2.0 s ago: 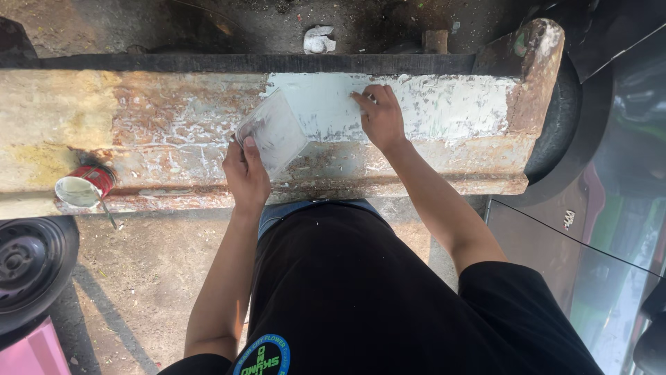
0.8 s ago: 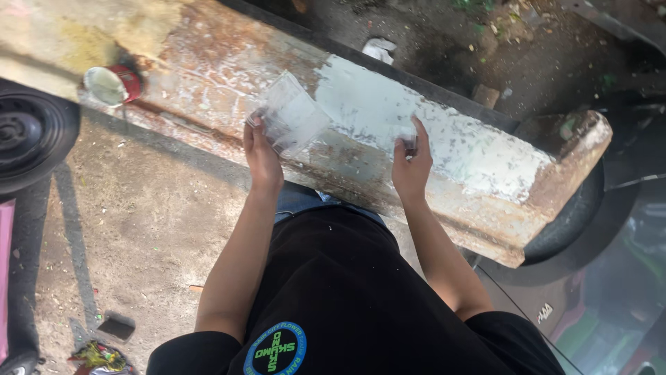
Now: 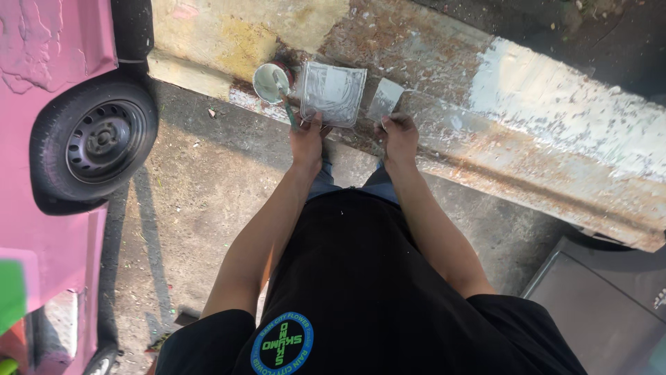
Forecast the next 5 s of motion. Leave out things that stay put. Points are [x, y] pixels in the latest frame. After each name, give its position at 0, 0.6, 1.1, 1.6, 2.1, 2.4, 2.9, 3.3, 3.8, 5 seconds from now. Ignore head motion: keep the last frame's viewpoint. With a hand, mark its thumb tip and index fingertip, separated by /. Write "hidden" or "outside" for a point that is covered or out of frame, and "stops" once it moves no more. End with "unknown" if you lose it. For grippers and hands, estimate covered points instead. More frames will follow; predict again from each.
clear square plastic mixing tray: [333, 95] [334, 79] [330, 60] stops
small flat putty spreader: [384, 101] [377, 95] [370, 96] [379, 78] stops
red can of putty: [274, 81] [274, 81] [274, 81] [274, 81] [281, 70] [283, 76] [293, 74] [297, 70] [296, 72] [285, 55]
green-handled knife: [287, 105] [287, 105] [287, 105] [288, 93] [290, 82] [307, 100] [307, 99] [313, 97] [338, 88] [351, 87]
left hand: [320, 104]/[313, 96] [323, 97]/[305, 86] [319, 101]/[285, 90] [292, 107]/[270, 56] [300, 111]/[300, 61] [301, 112]/[299, 65] [294, 107]/[302, 64] [294, 103]/[304, 59] [294, 104]/[302, 62] [297, 90]/[284, 39]
right hand: [382, 110]/[388, 109] [378, 108]/[384, 110] [374, 112]/[383, 114] [306, 138]/[317, 108] [328, 113]/[328, 106] [346, 119]/[330, 118] [332, 123]/[324, 119] [333, 125]/[323, 121] [350, 112]/[340, 107] [354, 115]/[355, 106]

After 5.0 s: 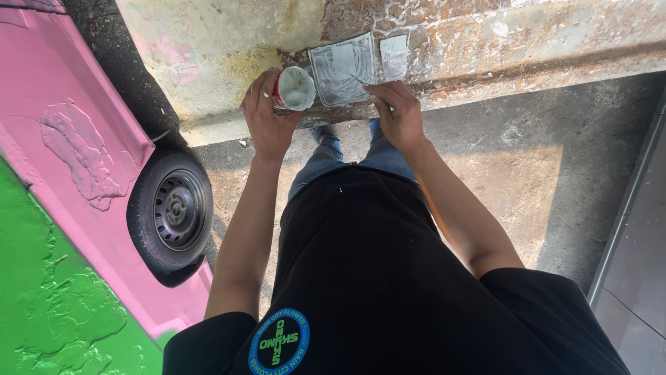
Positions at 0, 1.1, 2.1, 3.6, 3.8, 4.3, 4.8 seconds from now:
red can of putty: [293, 89] [304, 89] [283, 76] [294, 82] [281, 74] [281, 80] [289, 89]
green-handled knife: [373, 91] [354, 92] [368, 78] [338, 88] [365, 82] [365, 78] [334, 98]
left hand: [310, 102]/[278, 64] [311, 105]/[303, 62] [292, 93]/[271, 45] [300, 92]/[284, 57] [291, 88]/[267, 49] [297, 86]/[269, 51] [304, 92]/[284, 62]
right hand: [374, 97]/[371, 88] [361, 88]/[353, 89] [371, 82]/[368, 74] [366, 83]/[349, 85] [385, 82]/[373, 80] [366, 86]/[363, 76] [337, 99]/[334, 92]

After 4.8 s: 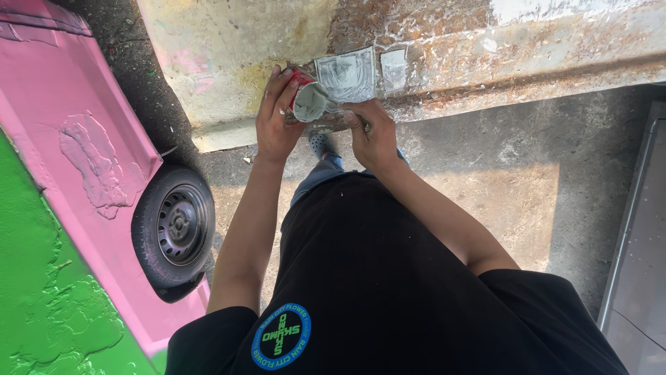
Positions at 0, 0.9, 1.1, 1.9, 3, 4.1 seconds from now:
red can of putty: [306, 98] [291, 91] [295, 92] [305, 96] [295, 94] [305, 95]
green-handled knife: [343, 111] [372, 87] [361, 90] [344, 109] [378, 98] [346, 109]
left hand: [315, 108]/[299, 79] [303, 102]/[277, 67] [305, 104]/[280, 68] [311, 106]/[297, 80] [303, 106]/[282, 74] [310, 107]/[297, 81]
right hand: [346, 113]/[343, 106] [374, 95]/[371, 88] [365, 102]/[361, 92] [353, 106]/[346, 105] [379, 104]/[376, 95] [357, 103]/[346, 105]

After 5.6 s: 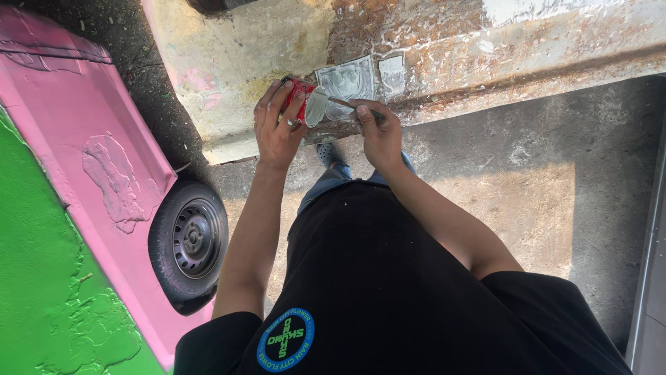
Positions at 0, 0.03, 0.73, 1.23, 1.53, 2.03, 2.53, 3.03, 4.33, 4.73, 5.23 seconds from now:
clear square plastic mixing tray: [347, 87] [347, 87] [347, 87] [347, 87] [347, 87] [347, 87] [347, 87] [347, 87] [378, 90] [389, 103] [452, 77]
small flat putty spreader: [392, 77] [392, 77] [392, 77] [392, 77] [392, 77] [392, 77] [392, 77] [388, 90] [416, 91] [434, 111] [503, 58]
red can of putty: [307, 104] [308, 104] [299, 104] [297, 104] [300, 105] [297, 101] [291, 104] stops
green-handled knife: [352, 107] [349, 107] [387, 99] [372, 112] [376, 112] [327, 113] [315, 122] stops
left hand: [306, 119]/[304, 92] [306, 119]/[304, 92] [306, 119]/[287, 88] [312, 117]/[286, 88] [315, 120]/[291, 89] [317, 113]/[286, 80] [307, 124]/[273, 108] [331, 126]/[312, 125] [327, 100]/[352, 82] [343, 89]/[364, 87] [400, 59]/[408, 81]
right hand: [362, 108]/[352, 105] [360, 108]/[350, 105] [396, 103]/[389, 100] [379, 116]/[377, 106] [385, 115]/[383, 108] [333, 137]/[337, 106] [390, 86]/[414, 73] [376, 106]/[403, 87] [417, 94]/[413, 84] [430, 121]/[416, 115] [473, 93]/[461, 77]

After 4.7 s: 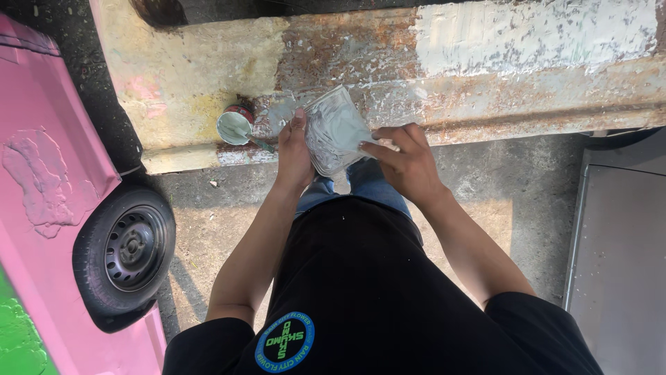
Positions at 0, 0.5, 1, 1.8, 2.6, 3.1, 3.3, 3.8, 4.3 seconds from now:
clear square plastic mixing tray: [335, 130] [394, 113] [484, 87] [487, 76] [478, 65] [495, 68] [491, 66] [502, 64] [514, 59]
small flat putty spreader: [371, 143] [428, 105] [519, 71] [513, 63] [547, 66] [541, 65] [555, 62] [549, 53] [535, 54]
left hand: [299, 111]/[321, 111] [354, 90]/[362, 111] [426, 71]/[425, 78] [425, 63]/[425, 76] [402, 48]/[413, 53] [421, 54]/[428, 57] [416, 53]/[423, 58] [424, 51]/[431, 55] [437, 55]/[435, 62]
right hand: [377, 150]/[363, 144] [415, 129]/[403, 114] [492, 95]/[477, 85] [477, 74]/[470, 69] [516, 94]/[509, 86] [507, 86]/[497, 78] [512, 87]/[503, 83] [510, 74]/[502, 64] [496, 66]/[489, 56]

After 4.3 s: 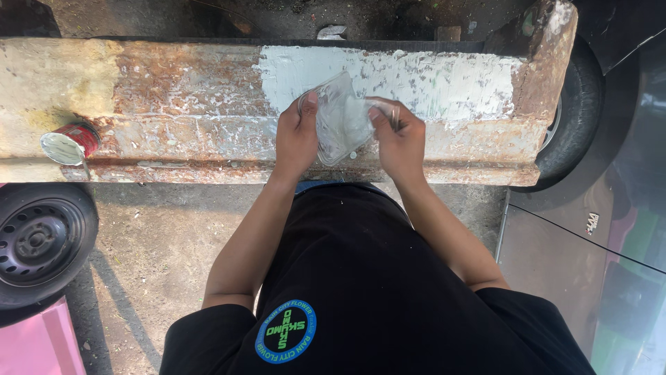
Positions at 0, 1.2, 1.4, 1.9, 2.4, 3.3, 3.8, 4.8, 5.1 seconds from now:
clear square plastic mixing tray: [337, 119] [257, 125] [256, 121] [248, 113] [256, 116] [268, 108] [262, 110] stops
small flat putty spreader: [373, 114] [365, 131] [373, 72] [372, 92] [363, 125] [358, 96] [363, 86] [372, 117] [368, 50]
left hand: [311, 95]/[324, 98] [209, 112]/[232, 105] [207, 107]/[231, 101] [198, 94]/[221, 90] [206, 106]/[229, 98] [217, 96]/[240, 91] [212, 98]/[234, 95] [208, 95]/[232, 90] [210, 93]/[234, 88]
right hand: [370, 112]/[366, 101] [372, 132]/[358, 125] [380, 84]/[364, 72] [383, 102]/[366, 86] [368, 128]/[352, 120] [362, 96]/[348, 90] [368, 93]/[358, 85] [379, 123]/[365, 112] [377, 49]/[362, 43]

